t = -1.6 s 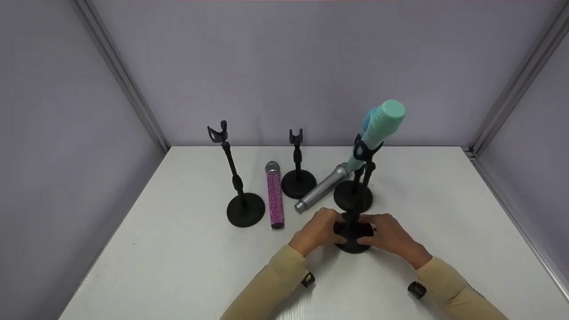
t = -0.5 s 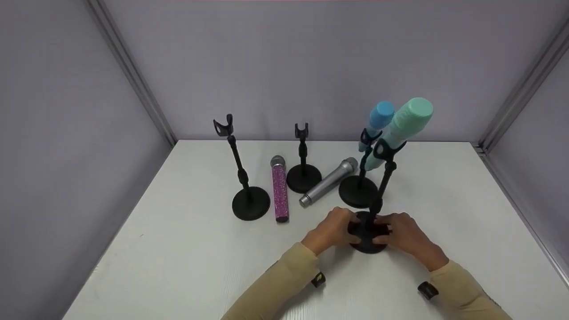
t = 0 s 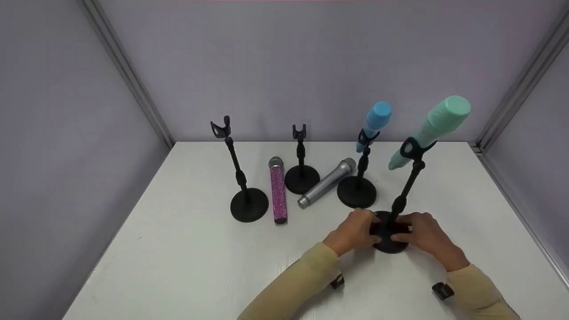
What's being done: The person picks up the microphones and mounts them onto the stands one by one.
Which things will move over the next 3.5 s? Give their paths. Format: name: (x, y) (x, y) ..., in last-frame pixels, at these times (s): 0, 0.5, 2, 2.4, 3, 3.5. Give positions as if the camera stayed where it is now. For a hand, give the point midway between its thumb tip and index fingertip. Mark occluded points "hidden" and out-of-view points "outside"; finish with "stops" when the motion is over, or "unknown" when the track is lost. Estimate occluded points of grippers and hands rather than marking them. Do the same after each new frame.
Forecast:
black stand with mint green microphone: (416, 170) (435, 162) (451, 144) stops
left hand: (380, 233) (394, 225) (407, 211) (404, 210) (349, 204) (327, 203)
right hand: (390, 231) (406, 224) (420, 210) (419, 210) (380, 204) (337, 192)

